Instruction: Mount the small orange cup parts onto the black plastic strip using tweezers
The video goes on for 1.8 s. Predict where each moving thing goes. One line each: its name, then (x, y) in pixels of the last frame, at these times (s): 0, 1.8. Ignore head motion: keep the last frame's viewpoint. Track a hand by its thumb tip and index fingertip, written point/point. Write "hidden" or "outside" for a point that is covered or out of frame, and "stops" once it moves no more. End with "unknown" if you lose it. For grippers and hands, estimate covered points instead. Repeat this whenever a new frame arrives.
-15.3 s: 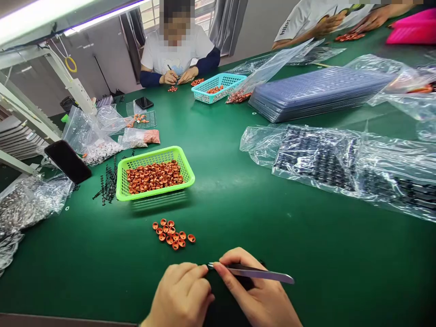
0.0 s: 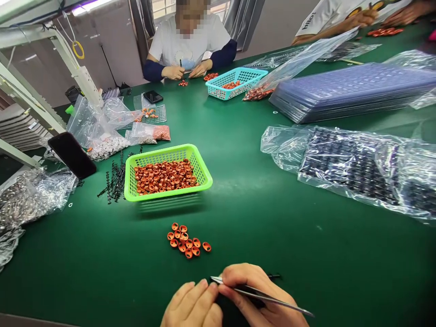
left hand: (217, 313)/(221, 309) outside/(228, 308)

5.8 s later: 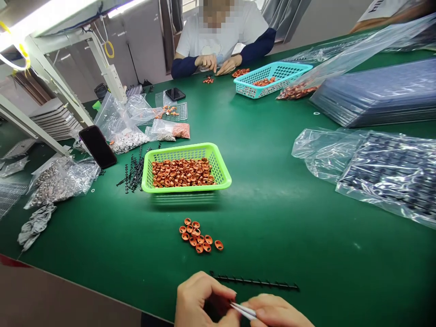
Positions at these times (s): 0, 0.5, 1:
left hand: (228, 309)/(234, 303) (177, 221)/(178, 220) (221, 307)/(222, 308)

